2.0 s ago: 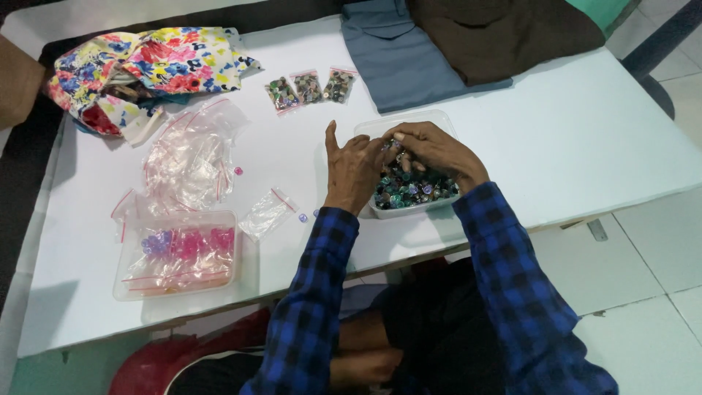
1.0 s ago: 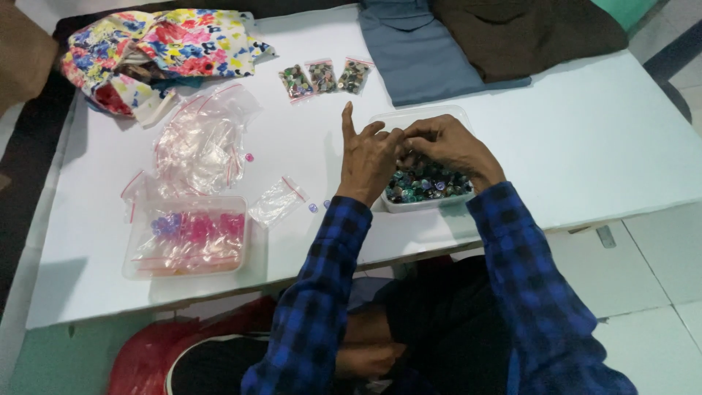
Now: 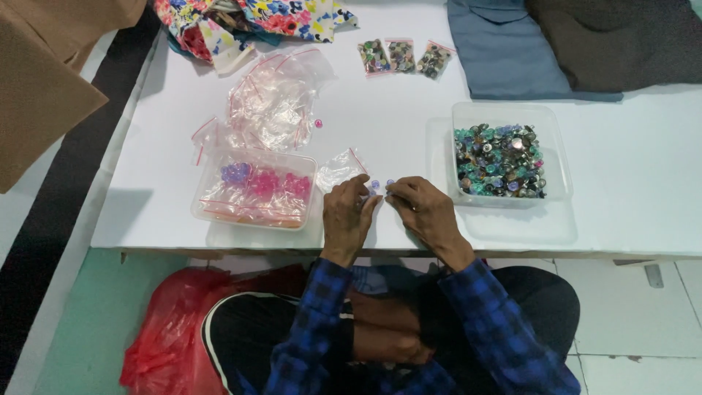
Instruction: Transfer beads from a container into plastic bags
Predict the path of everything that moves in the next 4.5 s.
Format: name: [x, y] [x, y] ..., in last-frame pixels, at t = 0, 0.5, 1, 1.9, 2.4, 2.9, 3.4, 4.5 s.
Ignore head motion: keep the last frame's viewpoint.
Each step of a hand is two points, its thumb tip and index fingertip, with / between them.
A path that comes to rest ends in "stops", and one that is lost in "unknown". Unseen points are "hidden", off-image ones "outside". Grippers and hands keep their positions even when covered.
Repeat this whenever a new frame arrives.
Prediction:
left hand: [380, 195]/[370, 180] [380, 203]/[372, 181] [386, 199]/[384, 179] [448, 147]/[465, 138] [455, 133]/[465, 128] [449, 145]/[470, 118] [453, 144]/[474, 128] [443, 142]/[453, 145]
right hand: [388, 195]/[388, 189] [392, 201]/[396, 179] [395, 196]/[392, 179] [492, 147]/[483, 144] [492, 145]/[485, 143] [474, 153]/[463, 147] [497, 140]/[483, 139] [477, 153]/[476, 149]

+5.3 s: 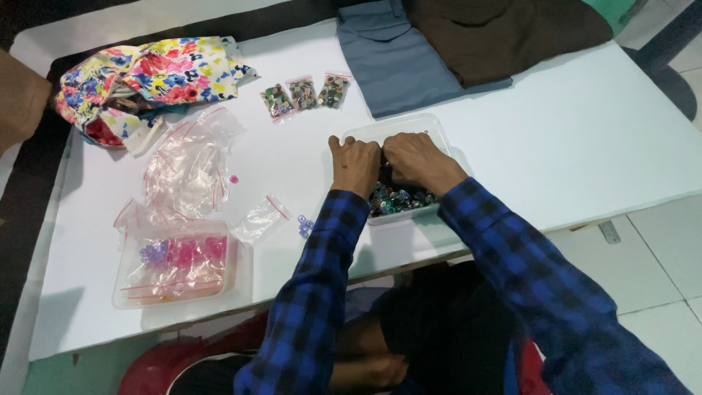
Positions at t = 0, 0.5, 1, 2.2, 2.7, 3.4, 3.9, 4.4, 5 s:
left hand: [366, 162]/[371, 164] [376, 158]/[380, 148] [384, 156]/[382, 148] [363, 151]/[364, 138] [362, 151]/[363, 138] [363, 150]/[363, 138] [361, 150]/[362, 138] [373, 157]/[375, 144] [372, 159]/[373, 152]
right hand: [395, 161]/[395, 160] [396, 149]/[392, 146] [385, 149]/[378, 152] [385, 159]/[380, 154] [390, 171]/[387, 168] [387, 166]/[388, 165] [373, 169]/[381, 170] [377, 150]/[374, 148] [383, 154]/[371, 148]

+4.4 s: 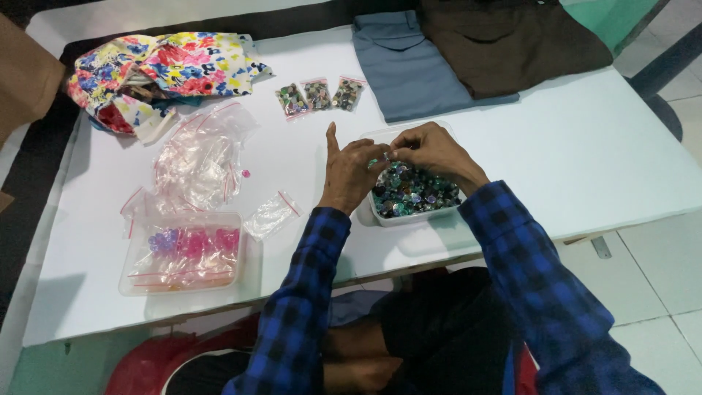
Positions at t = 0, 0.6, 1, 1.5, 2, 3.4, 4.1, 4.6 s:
bunch of purple beads: [312, 217] [312, 217] [312, 217] [312, 217] [312, 217] hidden [319, 221] [327, 225]
left hand: [385, 163]/[388, 149] [383, 164]/[386, 158] [384, 163]/[385, 159] [379, 161]/[379, 155] [376, 156]/[379, 151] [378, 155]/[383, 148] [312, 230]/[303, 228] [324, 235]/[318, 226]
right hand: [391, 155]/[388, 154] [397, 160]/[385, 153] [391, 163]/[379, 155] [395, 163]/[393, 153] [395, 163]/[382, 169] [391, 157]/[390, 150] [325, 229]/[323, 224] [331, 236]/[332, 220]

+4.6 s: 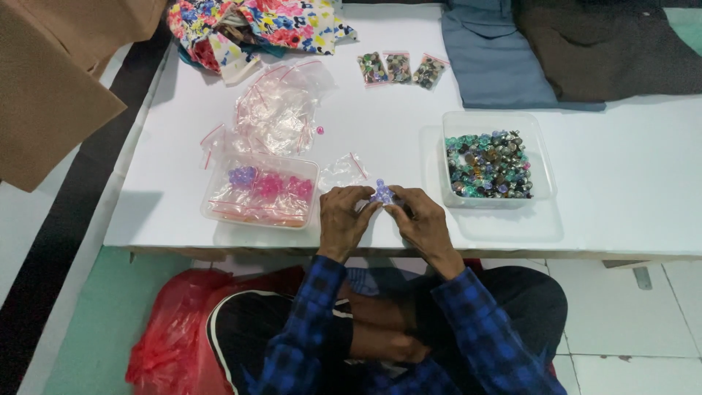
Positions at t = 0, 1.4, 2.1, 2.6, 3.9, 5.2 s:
small clear zip bag: [344, 172] [344, 172] [344, 172] [344, 172] [340, 168] [366, 175]
left hand: [380, 202]/[375, 192] [385, 209]/[381, 185] [386, 209]/[382, 184] [387, 207]/[382, 186] [367, 193]/[365, 187] [379, 191]/[381, 178]
right hand: [386, 205]/[390, 189] [393, 211]/[393, 179] [395, 205]/[393, 187] [395, 203]/[394, 187] [372, 164]/[371, 161] [394, 183]/[381, 182]

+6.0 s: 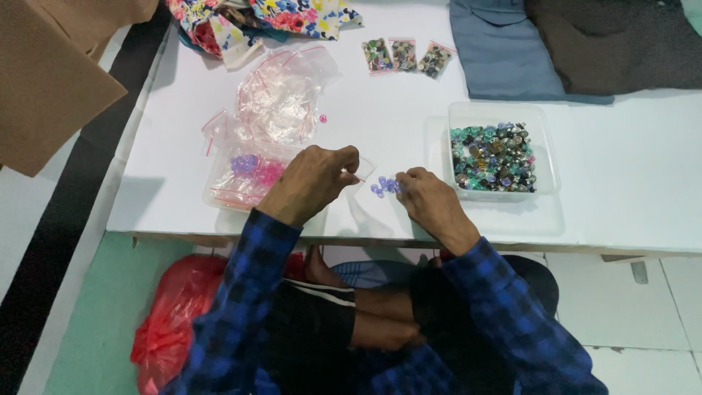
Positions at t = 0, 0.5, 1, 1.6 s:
right hand: [401, 192]/[395, 181] [403, 185]/[398, 180] [372, 166]/[357, 148] [397, 184]/[393, 177]

